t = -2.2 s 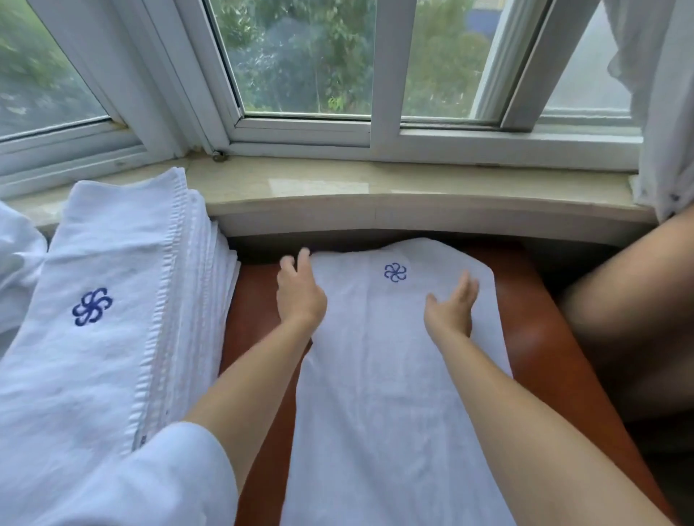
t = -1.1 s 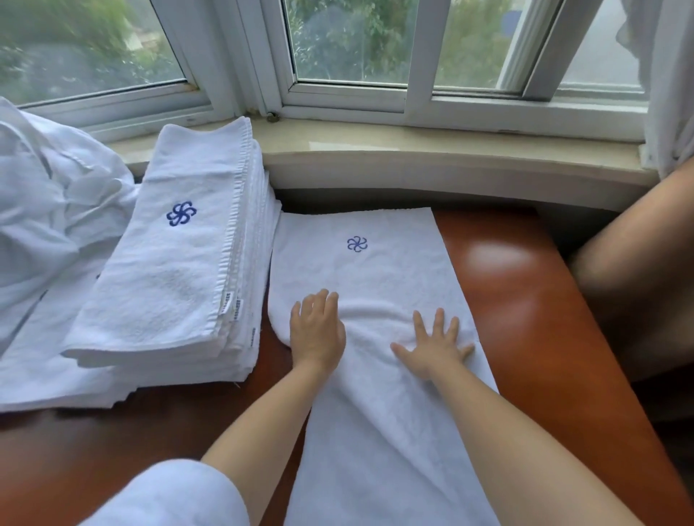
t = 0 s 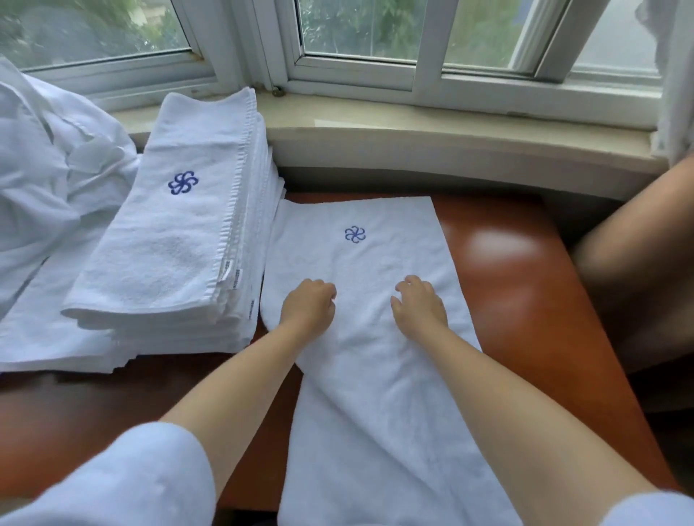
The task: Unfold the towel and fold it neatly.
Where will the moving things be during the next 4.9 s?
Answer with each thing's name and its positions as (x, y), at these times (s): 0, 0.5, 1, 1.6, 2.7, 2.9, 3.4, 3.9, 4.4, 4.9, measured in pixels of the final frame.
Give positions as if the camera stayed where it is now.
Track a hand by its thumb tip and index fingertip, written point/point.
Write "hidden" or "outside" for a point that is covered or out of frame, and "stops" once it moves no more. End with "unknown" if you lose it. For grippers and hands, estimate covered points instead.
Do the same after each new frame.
white towel with blue flower logo: (374, 363) (364, 334) (367, 337) (371, 353) (374, 338) (374, 338) (374, 341) (377, 352) (376, 333) (369, 320)
left hand: (322, 296)/(329, 294) (345, 233)/(335, 210) (352, 230)/(334, 213) (337, 281)/(344, 270) (323, 236)/(339, 208) (312, 286)/(310, 265) (329, 409)/(321, 403) (298, 508)/(319, 486) (322, 349)/(333, 321) (285, 398)/(270, 370)
right hand: (394, 293)/(398, 287) (356, 244)/(362, 225) (367, 243)/(362, 235) (390, 256)/(391, 251) (386, 248)/(398, 229) (389, 287)/(397, 266) (363, 349)/(376, 311) (354, 367)/(353, 342) (413, 336)/(427, 332) (425, 287)/(412, 283)

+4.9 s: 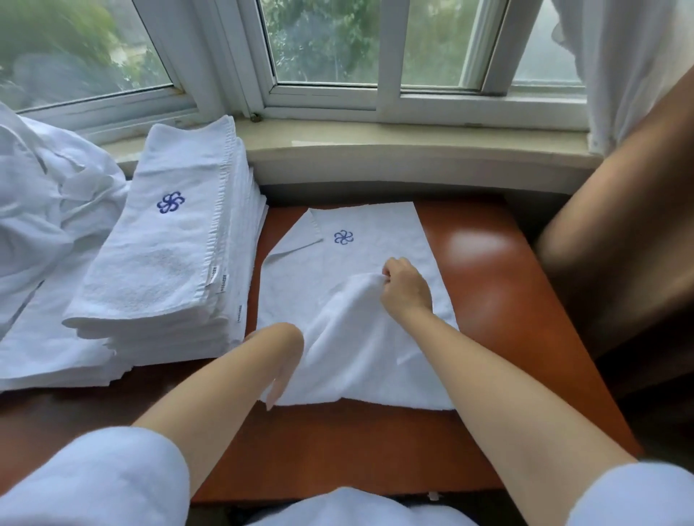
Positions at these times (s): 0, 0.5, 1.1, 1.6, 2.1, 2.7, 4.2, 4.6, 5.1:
white towel with blue flower logo: (352, 320) (356, 320) (354, 308) (357, 294) (363, 298) (360, 291) (370, 233) (383, 235) (392, 239)
left hand: (275, 396)/(259, 373) (322, 294)/(308, 301) (314, 274)/(302, 252) (306, 213)/(303, 214) (314, 231)/(310, 219) (309, 245)/(295, 245) (234, 196)/(222, 195) (236, 181)/(239, 179) (263, 172)/(265, 180)
right hand: (397, 282)/(386, 279) (419, 320)/(420, 280) (403, 276)/(412, 266) (416, 212)/(425, 200) (408, 204)/(411, 210) (385, 193)/(384, 197) (503, 128)/(501, 135) (523, 133)/(520, 141) (540, 144)/(536, 138)

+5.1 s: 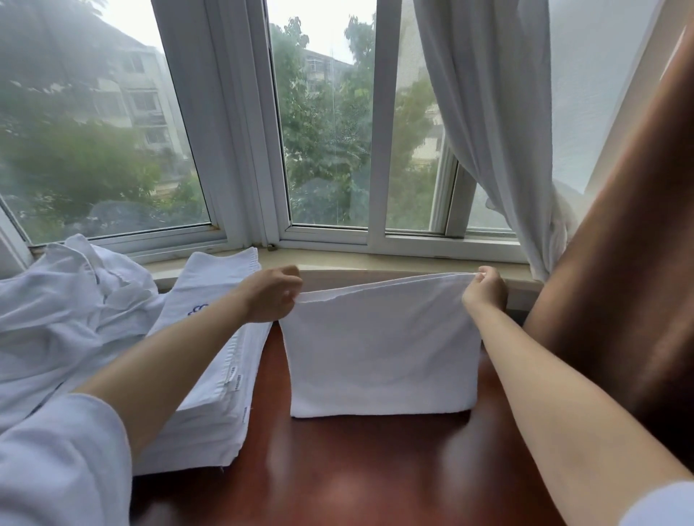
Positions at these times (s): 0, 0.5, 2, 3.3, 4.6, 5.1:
white towel with blue flower logo: (383, 347) (378, 371) (368, 399) (367, 394) (365, 385) (366, 385)
left hand: (286, 292)/(286, 298) (274, 286)/(279, 284) (282, 402)/(290, 409) (301, 355)/(293, 339) (309, 356)/(289, 352) (319, 370)/(308, 370)
right hand: (485, 276)/(483, 272) (465, 275)/(457, 291) (464, 389)/(459, 386) (446, 374)/(450, 372) (435, 380)/(444, 371) (425, 389)/(436, 388)

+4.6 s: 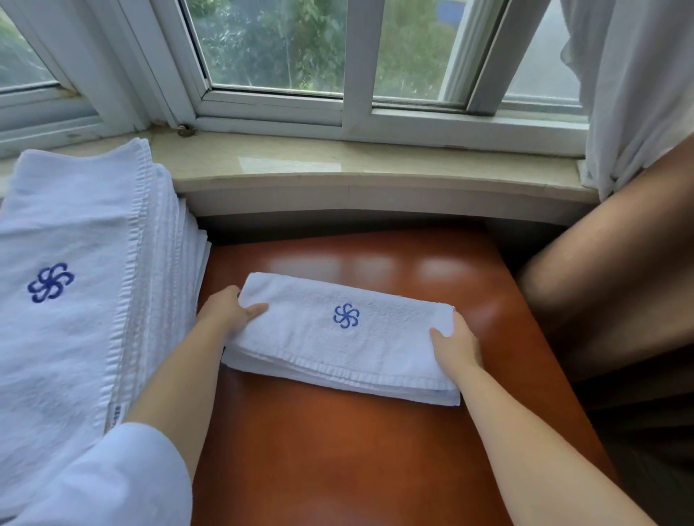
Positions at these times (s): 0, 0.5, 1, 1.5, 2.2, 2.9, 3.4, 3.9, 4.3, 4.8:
white towel with blue flower logo: (345, 336) (347, 343) (309, 299) outside outside outside outside outside outside outside
left hand: (267, 302)/(239, 294) (281, 331)/(266, 325) (201, 298)/(198, 264) outside outside outside outside outside outside outside
right hand: (436, 329)/(446, 313) (425, 346)/(436, 341) (416, 277)/(423, 255) (40, 194)/(62, 147) outside outside outside outside outside outside

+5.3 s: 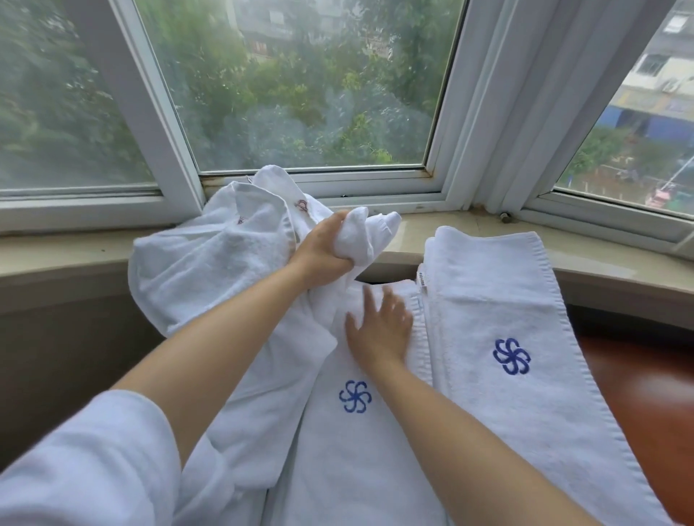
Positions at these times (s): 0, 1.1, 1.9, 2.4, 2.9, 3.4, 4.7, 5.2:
white towel with blue flower logo: (356, 418) (352, 459) stops
white towel with purple flower logo: (360, 239) (375, 328) (360, 321) (361, 304) (372, 312) (393, 337) outside outside
left hand: (349, 258)/(355, 214) (296, 394)/(324, 350) (319, 335)/(335, 297) (325, 332)/(343, 291) (314, 339)/(321, 260) (346, 293)/(362, 278) outside/(658, 238) outside
right hand: (353, 313)/(366, 286) outside/(350, 459) (366, 340)/(373, 298) (391, 299)/(389, 293) (437, 190)/(432, 200) (481, 225)/(470, 231) outside/(655, 198) outside

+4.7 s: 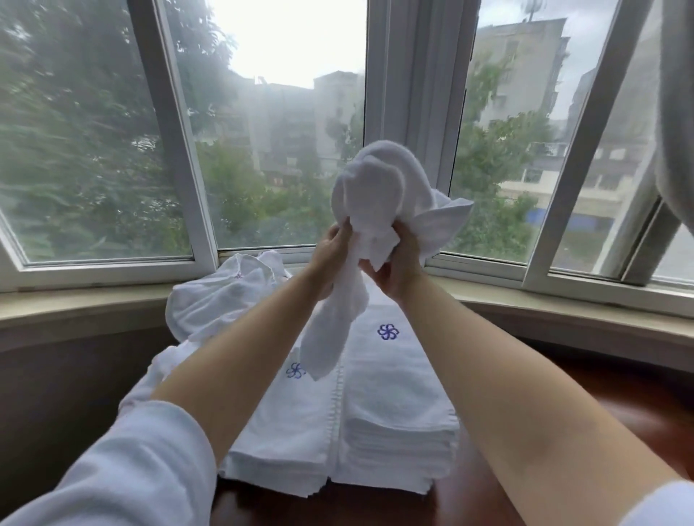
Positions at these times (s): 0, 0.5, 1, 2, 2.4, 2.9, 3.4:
white towel with purple flower logo: (374, 222) (538, 260) (564, 381) (611, 468) (618, 518) outside (580, 490)
left hand: (354, 218)/(361, 228) (523, 239)/(529, 245) (532, 361)/(509, 362) (533, 491)/(535, 490) outside (550, 519)/outside (526, 415)/(517, 400)
right hand: (386, 222)/(366, 219) (546, 246)/(533, 256) (591, 321)/(605, 334) (681, 494)/(666, 495) outside (657, 520)/outside (594, 432)/(574, 403)

